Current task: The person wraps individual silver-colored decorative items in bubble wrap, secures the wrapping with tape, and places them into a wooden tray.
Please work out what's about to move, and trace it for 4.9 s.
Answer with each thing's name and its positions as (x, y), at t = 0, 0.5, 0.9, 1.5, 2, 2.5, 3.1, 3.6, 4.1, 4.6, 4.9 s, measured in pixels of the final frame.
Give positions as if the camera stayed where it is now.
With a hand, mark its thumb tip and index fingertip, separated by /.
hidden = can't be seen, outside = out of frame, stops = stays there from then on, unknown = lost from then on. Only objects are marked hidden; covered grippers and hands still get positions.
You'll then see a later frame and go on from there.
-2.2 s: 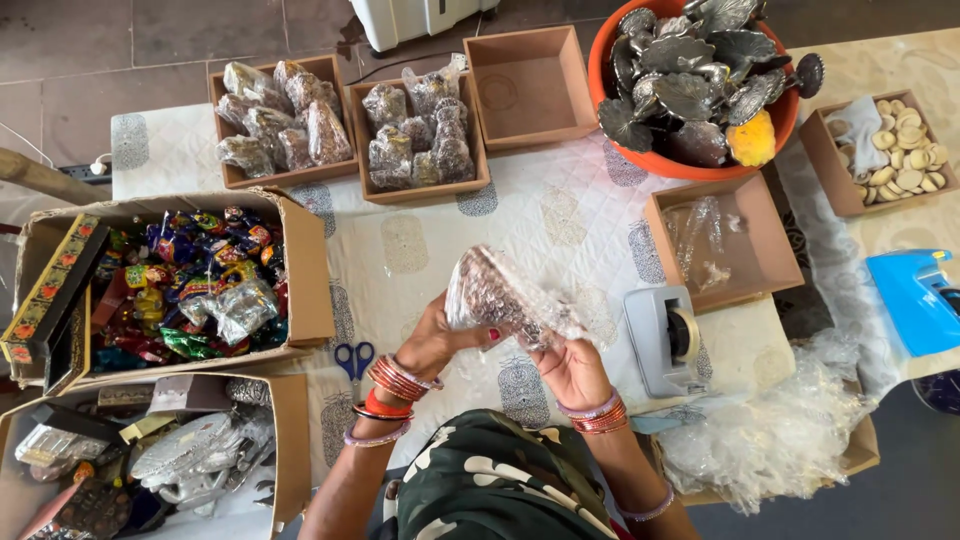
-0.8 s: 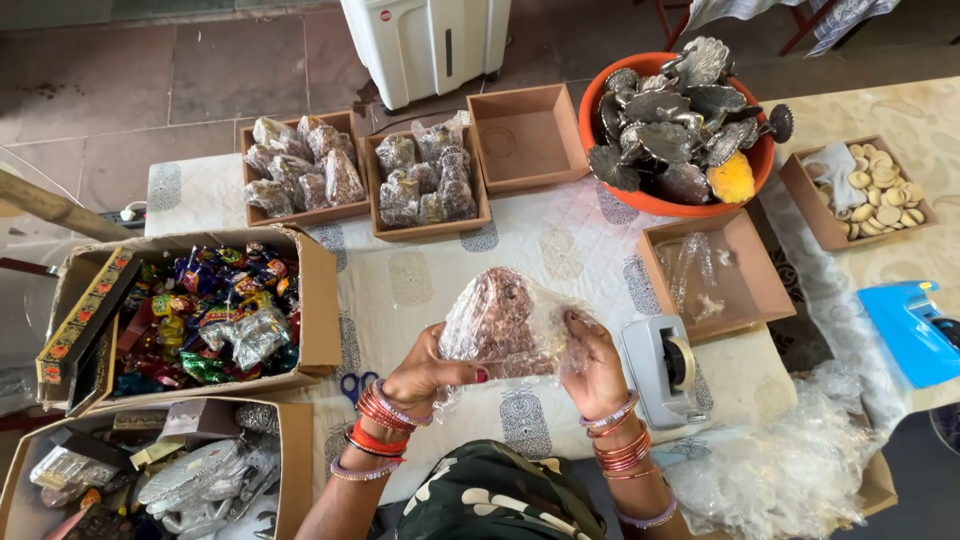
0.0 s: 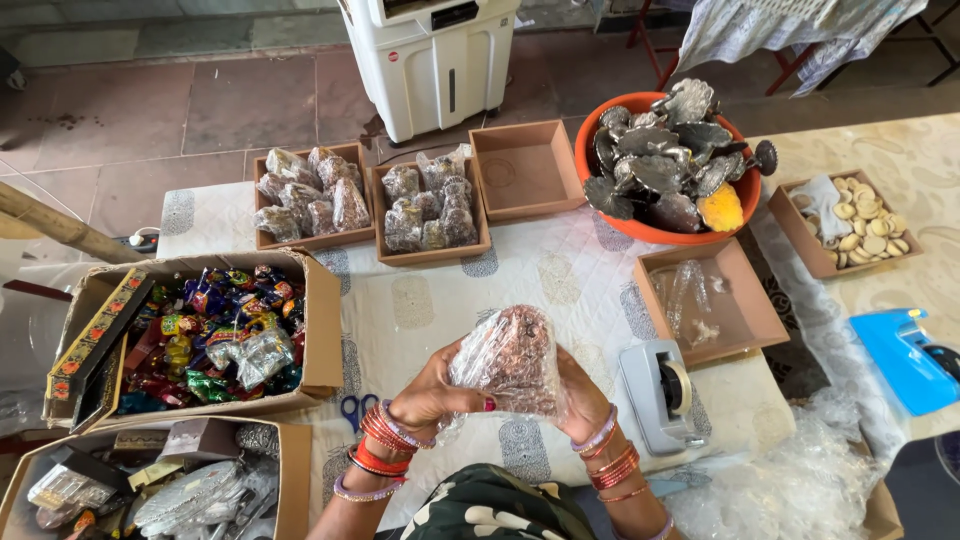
copper-colored figurine in clear bubble wrap: (510, 360) (506, 350) (509, 349) (521, 345) (508, 354) (505, 357) (495, 328) (472, 334) (486, 343) (482, 334) (500, 316)
left hand: (488, 405)/(500, 345) (490, 394)/(496, 337) (492, 383)/(493, 332) (449, 348)/(446, 350) (457, 354)/(428, 334) (455, 371)/(475, 345) (474, 349)/(451, 313) (427, 334)/(461, 309) (455, 347)/(497, 333) (468, 349)/(490, 336) (454, 357)/(489, 333)
right hand: (549, 354)/(525, 342) (553, 366)/(537, 350) (521, 393)/(526, 339) (532, 384)/(538, 325) (516, 392)/(525, 340) (518, 394)/(521, 341) (497, 371)/(516, 335) (493, 377)/(511, 339) (511, 361)/(526, 362) (511, 352)/(515, 330) (540, 335)/(543, 310)

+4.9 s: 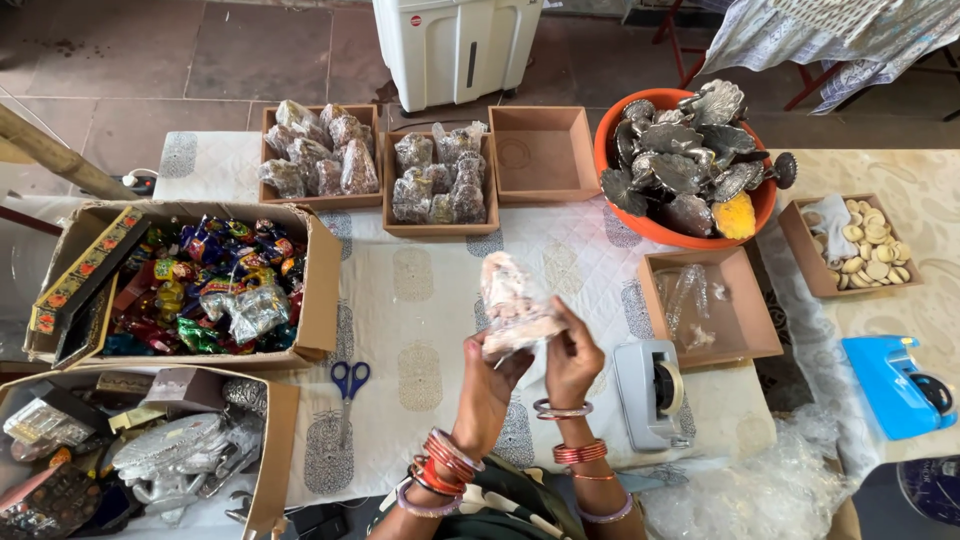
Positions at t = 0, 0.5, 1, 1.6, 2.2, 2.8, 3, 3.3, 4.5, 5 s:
copper-colored figurine in clear bubble wrap: (514, 306) (543, 307) (543, 309) (527, 307) (512, 306) (511, 307) (508, 309) (519, 317) (498, 328) (504, 337)
left hand: (465, 341)/(502, 322) (529, 366)/(527, 338) (519, 336)/(521, 306) (514, 343)/(507, 316) (536, 350)/(529, 311) (524, 345)/(512, 309) (530, 354)/(519, 319) (534, 357)/(512, 315) (453, 366)/(489, 320) (465, 379)/(492, 322)
right hand: (551, 329)/(558, 304) (566, 329)/(576, 302) (561, 331)/(578, 315) (547, 339)/(565, 300) (550, 337)/(560, 300) (552, 333)/(555, 296) (548, 333)/(552, 305) (541, 319)/(544, 307) (544, 404)/(620, 355) (511, 384)/(564, 320)

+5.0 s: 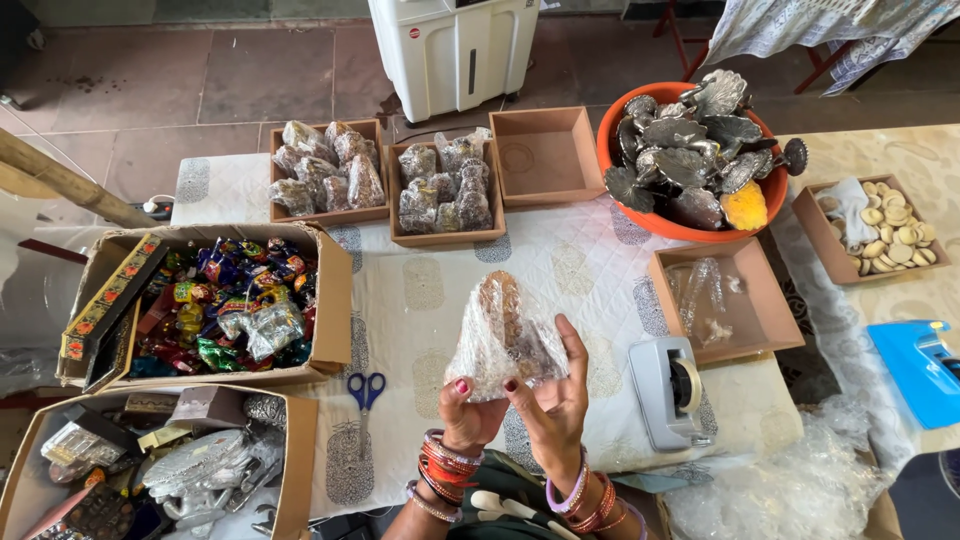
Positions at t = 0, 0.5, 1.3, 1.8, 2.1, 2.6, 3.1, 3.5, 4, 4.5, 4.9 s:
copper-colored figurine in clear bubble wrap: (501, 336) (504, 324) (514, 304) (503, 297) (493, 295) (498, 280) (499, 278) (503, 281) (504, 290) (497, 287) (489, 295)
left hand: (464, 380)/(491, 322) (453, 369)/(484, 313) (515, 358)/(498, 300) (503, 355)/(518, 319) (491, 353)/(503, 325) (488, 328)/(495, 303) (492, 327)/(495, 303) (501, 337)/(505, 312) (502, 335)/(514, 314) (492, 336)/(505, 313) (487, 343)/(498, 321)
right hand: (508, 383)/(559, 316) (512, 376)/(555, 316) (527, 345)/(552, 305) (522, 349)/(517, 337) (513, 377)/(504, 348) (526, 356)/(555, 322) (524, 327)/(528, 321) (530, 361)/(550, 341) (561, 363)/(569, 317) (528, 378)/(560, 316) (670, 426)/(663, 417)

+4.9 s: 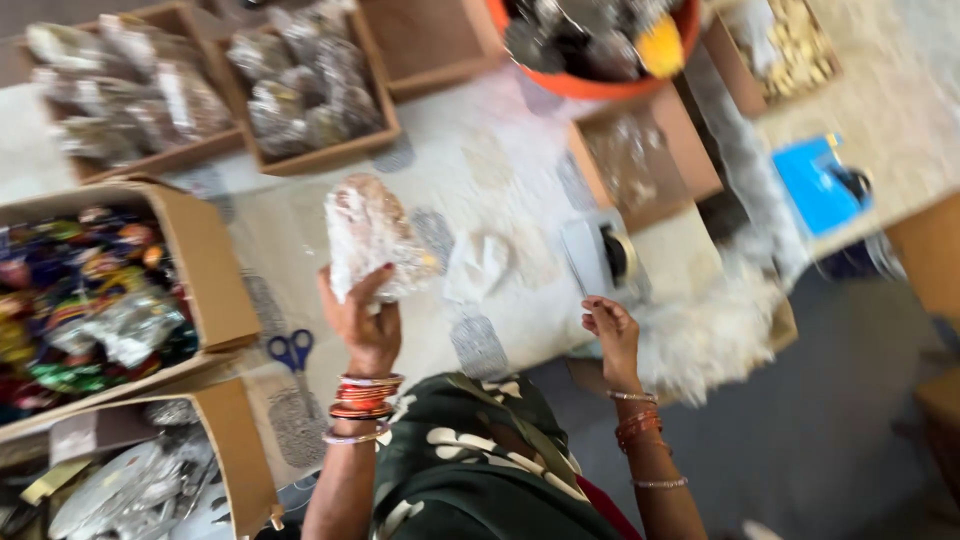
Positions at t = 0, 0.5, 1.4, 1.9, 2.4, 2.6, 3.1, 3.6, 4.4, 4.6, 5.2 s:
copper-colored figurine in clear bubble wrap: (372, 240) (427, 250) (415, 261) (413, 265) (416, 267) (425, 261) (436, 278) (421, 286) (432, 301) (432, 303) (372, 259)
left hand: (387, 293)/(390, 271) (433, 292)/(434, 278) (418, 312)/(420, 287) (420, 310)/(418, 289) (423, 311)/(422, 292) (426, 318)/(425, 292) (451, 329)/(441, 308) (427, 336)/(398, 316) (446, 343)/(393, 332) (456, 349)/(406, 342) (362, 304)/(361, 291)
right hand: (594, 307)/(587, 300) (622, 335)/(626, 327) (669, 295)/(663, 292) (658, 317)/(660, 309) (649, 329)/(648, 318) (619, 361)/(613, 345) (582, 369)/(592, 364) (447, 351)/(445, 346) (435, 337)/(434, 325) (437, 341)/(428, 302) (457, 273)/(447, 251)

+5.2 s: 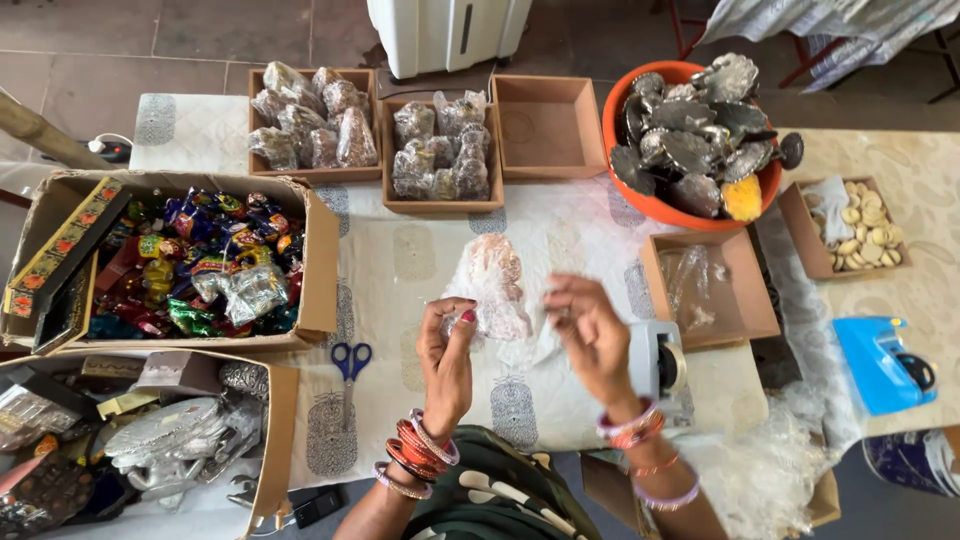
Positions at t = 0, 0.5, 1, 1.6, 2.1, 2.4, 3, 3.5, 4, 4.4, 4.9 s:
copper-colored figurine in clear bubble wrap: (489, 287) (502, 291) (523, 300) (507, 296) (490, 296) (488, 306) (502, 344) (500, 331) (500, 317) (511, 312) (515, 306)
left hand: (468, 320)/(471, 309) (485, 324)/(488, 315) (528, 380)/(523, 309) (496, 344)/(499, 313) (460, 316)/(466, 312) (461, 318)/(467, 326) (489, 322)/(523, 332) (497, 322)/(521, 324) (478, 310)/(510, 307) (475, 317)/(461, 270) (494, 311)/(489, 310)
right hand: (556, 319)/(556, 297) (530, 334)/(527, 325) (564, 317)/(569, 318) (536, 338)/(532, 342) (498, 338)/(484, 338) (474, 353)/(460, 343) (542, 362)/(547, 302) (515, 353)/(509, 333) (508, 338)/(504, 319) (519, 332)/(516, 308) (517, 326)/(532, 298)

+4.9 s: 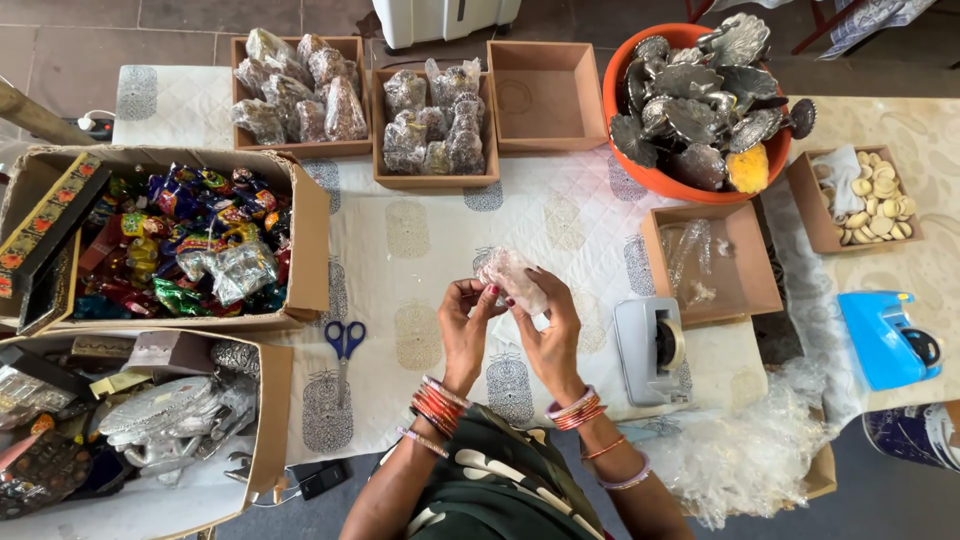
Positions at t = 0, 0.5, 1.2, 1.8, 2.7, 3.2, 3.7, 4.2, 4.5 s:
copper-colored figurine in clear bubble wrap: (513, 282) (523, 275) (532, 270) (529, 267) (527, 265) (508, 269) (508, 276) (502, 259) (499, 258)
left hand: (492, 287)/(487, 286) (483, 289)/(484, 289) (482, 277)/(481, 275) (477, 281)/(477, 282) (482, 283)/(480, 276) (466, 273)/(474, 284) (471, 283)/(484, 274) (458, 262)/(473, 248) (462, 263)/(481, 245)
right hand: (515, 302)/(531, 274) (526, 290)/(535, 270) (540, 293)/(545, 274) (534, 289)/(541, 270) (535, 284)/(542, 258) (519, 288)/(523, 253) (523, 290)/(524, 266) (514, 269)/(516, 250) (512, 267)/(522, 228)

